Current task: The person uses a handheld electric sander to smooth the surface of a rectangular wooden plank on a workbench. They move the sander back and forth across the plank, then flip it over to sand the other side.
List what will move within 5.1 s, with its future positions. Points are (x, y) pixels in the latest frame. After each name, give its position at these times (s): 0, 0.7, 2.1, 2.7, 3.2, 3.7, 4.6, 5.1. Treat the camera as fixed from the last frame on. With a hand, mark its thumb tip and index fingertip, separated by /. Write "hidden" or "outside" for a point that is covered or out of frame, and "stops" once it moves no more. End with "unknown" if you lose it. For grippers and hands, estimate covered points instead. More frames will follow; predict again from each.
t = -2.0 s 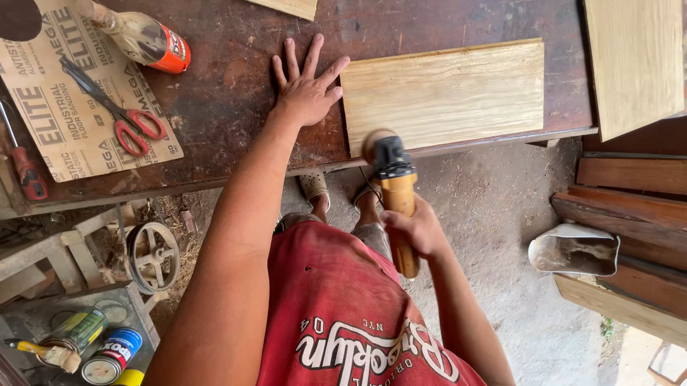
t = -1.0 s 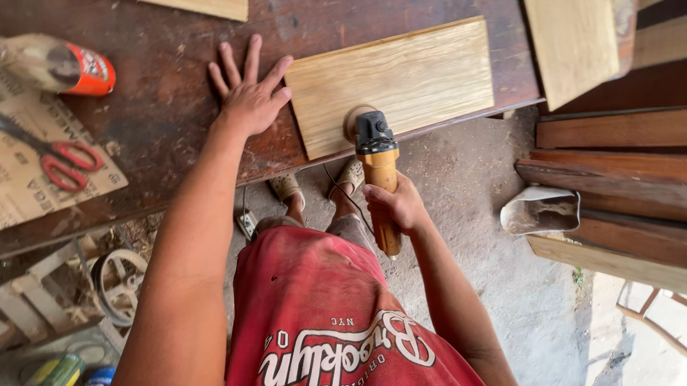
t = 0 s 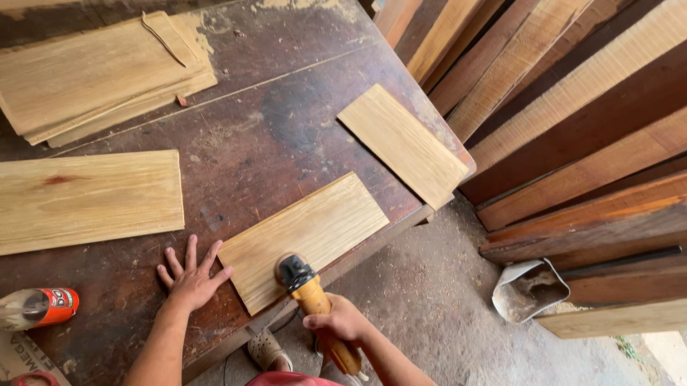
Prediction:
yellow and black electric sander: (313, 303) (361, 257) (340, 247) (300, 252) (328, 251) (325, 254) (325, 219) (307, 231)
left hand: (232, 272)/(218, 244) (240, 280)/(222, 246) (228, 270)/(198, 241) (229, 269)/(195, 231) (198, 305)/(163, 266) unknown
right hand: (307, 322)/(308, 308) (351, 262)/(354, 262) (334, 260)/(337, 259) (296, 264)/(297, 259) (315, 256)/(321, 264) (316, 264)/(324, 263) (316, 226)/(320, 226) (303, 244)/(300, 245)

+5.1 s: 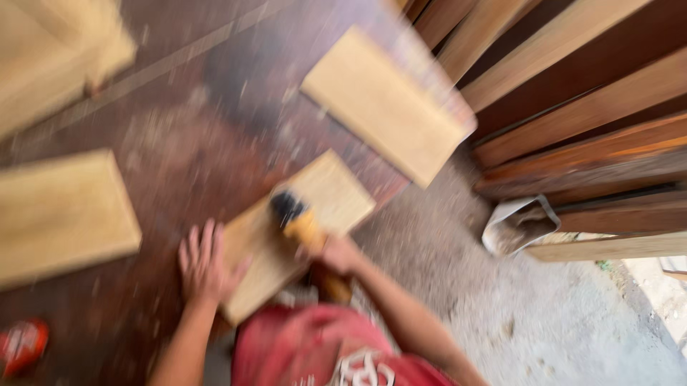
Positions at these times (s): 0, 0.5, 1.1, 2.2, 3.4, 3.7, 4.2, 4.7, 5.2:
yellow and black electric sander: (308, 239) (339, 222) (336, 215) (375, 234) (359, 211) (343, 252) (370, 240) (368, 227) (340, 236)
left hand: (249, 264)/(218, 228) (252, 270)/(219, 237) (254, 268)/(218, 236) (258, 270)/(225, 237) (257, 270)/(227, 236) (258, 270)/(227, 237) (258, 269)/(229, 236) (258, 257)/(227, 226) (255, 244)/(226, 215)
right hand: (306, 257)/(303, 255) (328, 232)/(334, 233) (326, 224)/(332, 223) (364, 243)/(368, 241) (347, 218)/(352, 220) (334, 262)/(339, 255) (360, 247)/(362, 244) (354, 233)/(359, 232) (334, 251)/(339, 242)

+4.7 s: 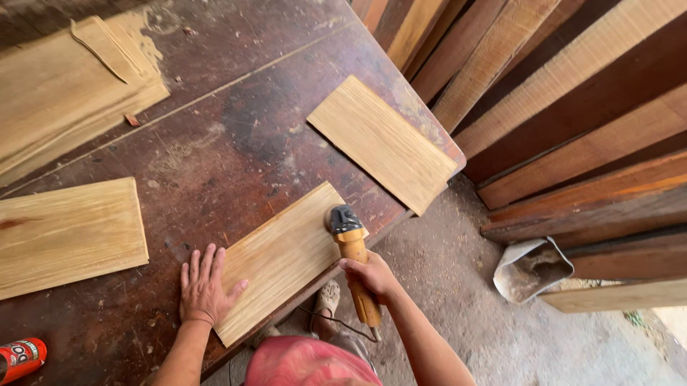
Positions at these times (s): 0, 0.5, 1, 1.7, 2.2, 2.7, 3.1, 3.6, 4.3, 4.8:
yellow and black electric sander: (354, 258) (327, 265) (333, 290) (327, 308) (256, 336) (324, 276) (260, 345) (298, 307) (310, 312) (288, 328)
left hand: (245, 281)/(219, 248) (243, 268)/(219, 238) (194, 280)/(183, 256) (202, 296)/(203, 286) (194, 299)/(199, 287) (212, 298)/(201, 287) (196, 295)/(197, 292) (214, 301)/(197, 290) (205, 298)/(199, 292) (216, 307)/(197, 293)
right hand: (340, 263)/(345, 263) (319, 279)/(325, 272) (323, 298)/(327, 292) (319, 320)/(322, 316) (252, 357)/(261, 341) (315, 290)/(321, 289) (261, 369)/(267, 354) (290, 322)/(297, 314) (304, 326)/(309, 320) (280, 343)/(287, 337)

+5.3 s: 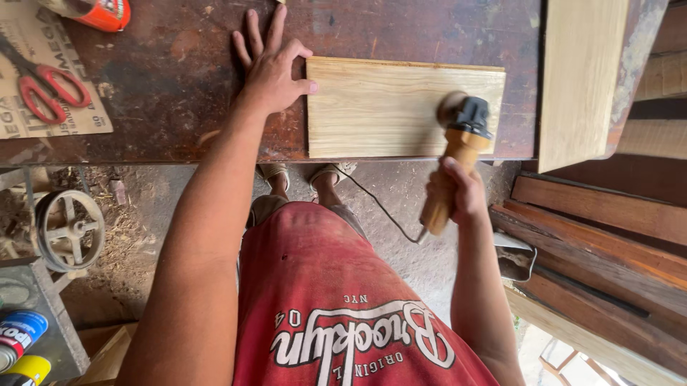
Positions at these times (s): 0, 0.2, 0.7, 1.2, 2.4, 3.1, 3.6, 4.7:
yellow and black electric sander: (456, 159) (431, 176) (350, 173) (349, 158) (501, 199) (509, 188) (499, 162) (417, 140)
left hand: (315, 89)/(305, 62) (312, 83)/(304, 62) (309, 79)/(303, 59) (309, 79)/(307, 59) (374, 148)/(374, 97) (375, 142)/(370, 93) (373, 140)/(369, 95) (338, 167)/(300, 102)
right hand: (445, 163)/(442, 161) (420, 188)/(417, 182) (337, 192)/(344, 186) (339, 176)/(345, 174) (492, 194)/(483, 197) (497, 189)/(492, 189) (489, 173)/(486, 173) (407, 153)/(410, 149)

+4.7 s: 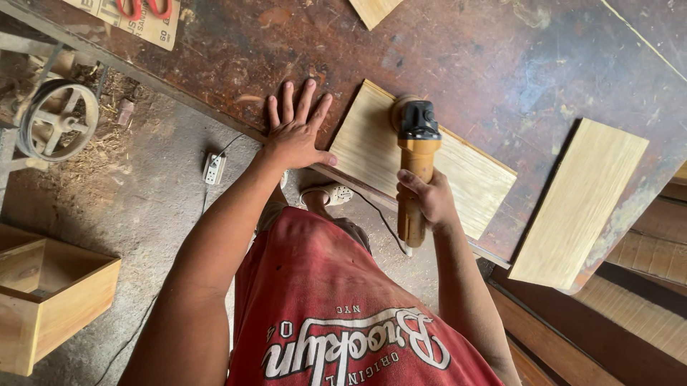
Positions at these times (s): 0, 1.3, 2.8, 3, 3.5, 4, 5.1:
yellow and black electric sander: (415, 165) (397, 154) (440, 181) (467, 192) (378, 141) (463, 178) (491, 206)
left hand: (336, 164)/(326, 94) (339, 167)/(327, 97) (339, 161)/(326, 92) (340, 160)/(329, 92) (329, 147)/(326, 92) (388, 154)/(407, 107) (391, 152)/(407, 104)
right hand: (403, 173)/(406, 172) (384, 164)/(389, 161) (432, 181)/(430, 184) (461, 190)/(454, 192) (370, 149)/(371, 149) (452, 175)/(450, 182) (487, 203)/(480, 204)

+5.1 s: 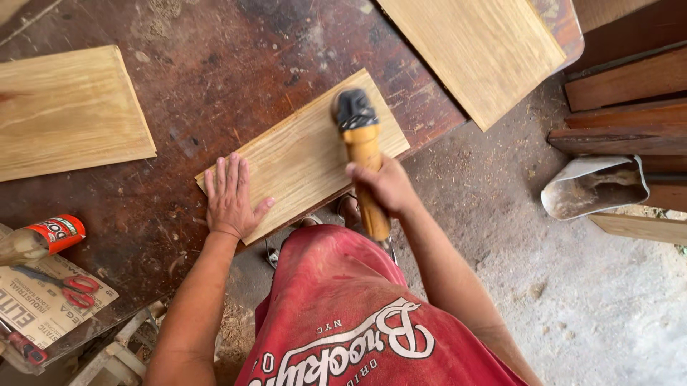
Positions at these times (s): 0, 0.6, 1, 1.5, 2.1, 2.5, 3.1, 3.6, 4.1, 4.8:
yellow and black electric sander: (363, 158) (355, 166) (275, 200) (326, 176) (335, 186) (361, 173) (380, 153) (379, 147) (372, 176) (410, 184)
left hand: (272, 196)/(241, 157) (266, 193)/(238, 152) (224, 202)/(193, 162) (219, 202)/(188, 165) (217, 198)/(191, 164) (219, 198)/(193, 163) (220, 198)/(192, 164) (223, 197)/(196, 164) stops
right hand: (350, 164)/(358, 162) (343, 171)/(349, 175) (263, 214)/(275, 203) (316, 183)/(325, 186) (324, 196)/(332, 191) (346, 182)/(353, 179) (370, 162)/(375, 165) (370, 157)/(375, 160) (362, 188)/(370, 185) (396, 186)/(398, 189)

